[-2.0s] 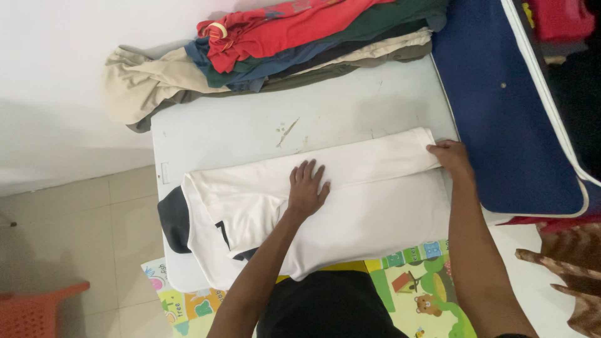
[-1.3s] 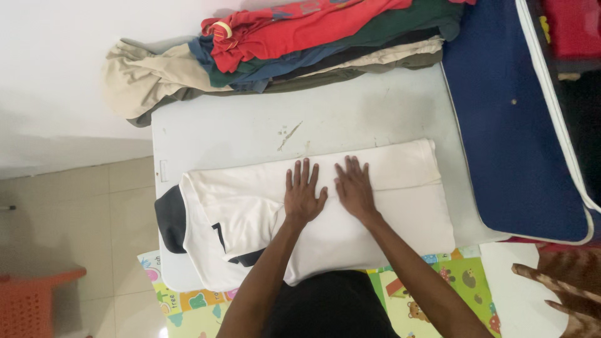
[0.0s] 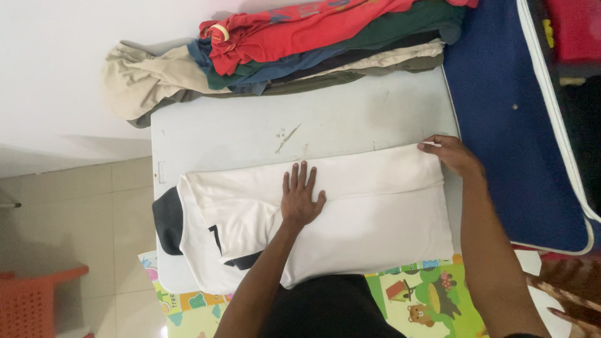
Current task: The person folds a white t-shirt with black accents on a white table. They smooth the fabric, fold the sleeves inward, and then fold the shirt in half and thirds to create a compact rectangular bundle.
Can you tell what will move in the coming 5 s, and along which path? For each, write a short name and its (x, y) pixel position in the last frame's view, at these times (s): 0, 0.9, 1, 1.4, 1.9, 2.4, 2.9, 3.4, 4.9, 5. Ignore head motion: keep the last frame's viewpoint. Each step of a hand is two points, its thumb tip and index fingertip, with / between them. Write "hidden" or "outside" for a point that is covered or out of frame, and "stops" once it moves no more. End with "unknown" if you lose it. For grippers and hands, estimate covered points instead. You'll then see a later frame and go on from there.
white polo shirt with black collar and cuffs: (315, 216) (313, 218) (313, 219) (309, 221) (304, 223) stops
left hand: (323, 193)/(313, 168) (324, 194)/(314, 169) (324, 194)/(314, 169) (296, 195)/(286, 172) (238, 191)/(223, 172) (199, 192)/(188, 193) (192, 189)/(184, 190) (200, 203)/(184, 204) (226, 196)/(193, 184) (222, 195)/(188, 183)
right hand: (419, 148)/(423, 147) (404, 164)/(424, 149) (401, 167)/(420, 151) (401, 168)/(423, 152) (304, 177)/(323, 156) (303, 178)/(322, 157) (303, 177)/(323, 157) (302, 178)/(323, 157) (257, 212)/(261, 187) (257, 212)/(261, 186)

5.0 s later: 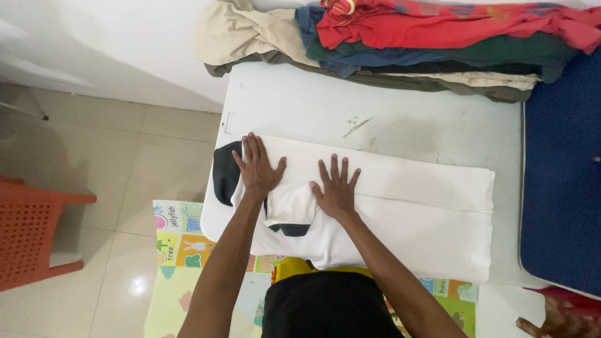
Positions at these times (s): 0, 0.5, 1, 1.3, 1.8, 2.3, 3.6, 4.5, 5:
left hand: (284, 158)/(255, 137) (280, 155)/(254, 136) (268, 193)/(267, 182) (261, 212)/(255, 201) (264, 226)/(274, 213) (273, 219)/(270, 206) (272, 161)/(265, 162) (267, 155)/(263, 158) (267, 152)/(263, 159)
right hand: (311, 184)/(322, 162) (311, 184)/(322, 161) (317, 186)/(325, 165) (310, 226)/(300, 214) (306, 230)/(302, 219) (311, 200)/(314, 204) (314, 168)/(320, 169) (317, 158)/(321, 157) (313, 156)/(322, 157)

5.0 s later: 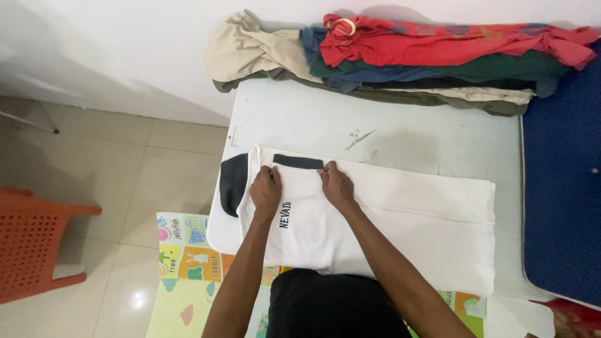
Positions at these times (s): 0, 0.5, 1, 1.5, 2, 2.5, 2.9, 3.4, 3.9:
white polo shirt with black collar and cuffs: (355, 219) (356, 220) (354, 219) (355, 216) (354, 219) (354, 224) (351, 226) (356, 223) (367, 202)
left hand: (274, 167)/(271, 175) (281, 172)/(272, 164) (304, 177)/(290, 157) (299, 175)/(282, 156) (299, 176)/(292, 158) (289, 179)/(277, 160) (297, 192)/(288, 174) (305, 195)/(295, 176) (318, 169)/(308, 151)
right hand: (319, 171)/(327, 172) (320, 172)/(328, 173) (318, 172)/(327, 173) (309, 183)/(317, 161) (309, 186)/(317, 162) (309, 188)/(317, 165) (400, 208)/(416, 197) (431, 215)/(452, 205) (440, 192)/(461, 181)

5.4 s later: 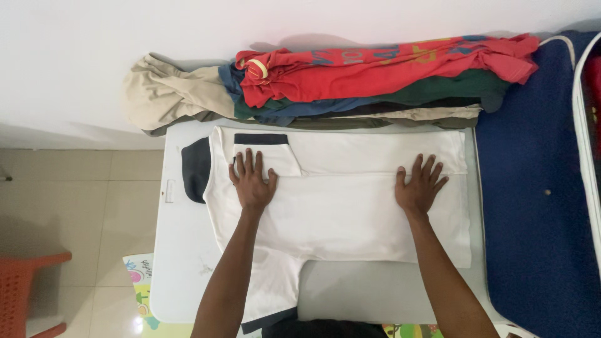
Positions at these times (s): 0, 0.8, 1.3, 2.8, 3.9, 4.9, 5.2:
white polo shirt with black collar and cuffs: (327, 192) (327, 197) (326, 198) (321, 207) (337, 190) (334, 177) (334, 176)
left hand: (270, 171)/(258, 153) (271, 178)/(258, 156) (289, 222)/(283, 202) (283, 254)/(281, 248) (288, 204)/(281, 209) (284, 180)/(281, 181) (285, 177)/(280, 178)
right hand: (401, 170)/(422, 156) (398, 182)/(418, 166) (386, 229)/(400, 214) (409, 266)/(413, 262) (424, 208)/(428, 208) (413, 176)/(418, 178) (418, 176)/(423, 174)

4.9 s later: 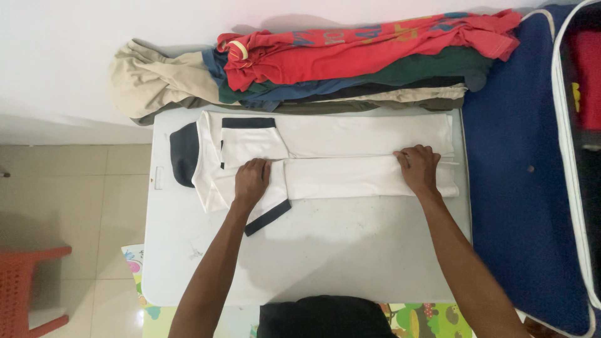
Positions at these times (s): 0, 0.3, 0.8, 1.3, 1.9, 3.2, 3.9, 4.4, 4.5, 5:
left hand: (268, 163)/(265, 164) (269, 160)/(265, 162) (295, 164)/(285, 158) (298, 163)/(294, 156) (302, 159)/(296, 156) (343, 187)/(337, 161) (343, 160)/(344, 150) (357, 178)/(353, 154) stops
right hand: (396, 155)/(401, 156) (401, 155)/(405, 153) (443, 164)/(454, 148) (450, 154)/(451, 151) (444, 150)/(450, 145) (352, 180)/(355, 165) (447, 154)/(443, 147) (380, 169)/(381, 154) (366, 179)/(369, 163) (424, 172)/(437, 159)

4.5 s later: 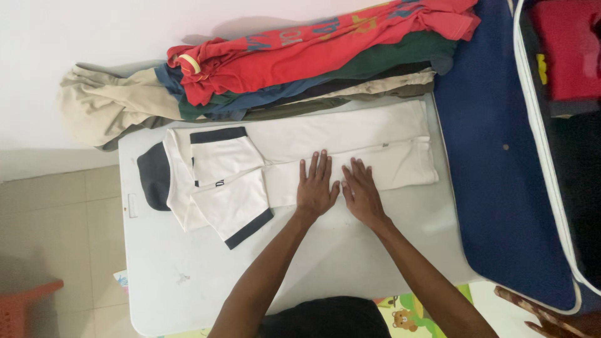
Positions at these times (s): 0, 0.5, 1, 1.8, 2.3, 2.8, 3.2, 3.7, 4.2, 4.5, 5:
white polo shirt with black collar and cuffs: (288, 161) (288, 161) (290, 160) (290, 159) (288, 159) (287, 163) (283, 169) (276, 169) (266, 167) (270, 164) (261, 162)
left hand: (337, 182)/(328, 157) (336, 183)/(327, 158) (337, 183)/(327, 157) (337, 182)/(327, 156) (335, 183)/(326, 156) (285, 199)/(289, 184) (207, 223)/(207, 205) (198, 222)/(187, 212) (177, 199)/(175, 199) (178, 201)/(176, 197) (180, 197)/(175, 193)
right hand: (347, 182)/(348, 166) (404, 167)/(416, 152) (393, 173)/(401, 152) (381, 170)/(391, 150) (393, 170)/(408, 149) (391, 168)/(407, 148) (329, 189)/(326, 173) (262, 212)/(252, 205) (244, 131)/(254, 135) (249, 149)/(257, 147) (267, 145)/(264, 139)

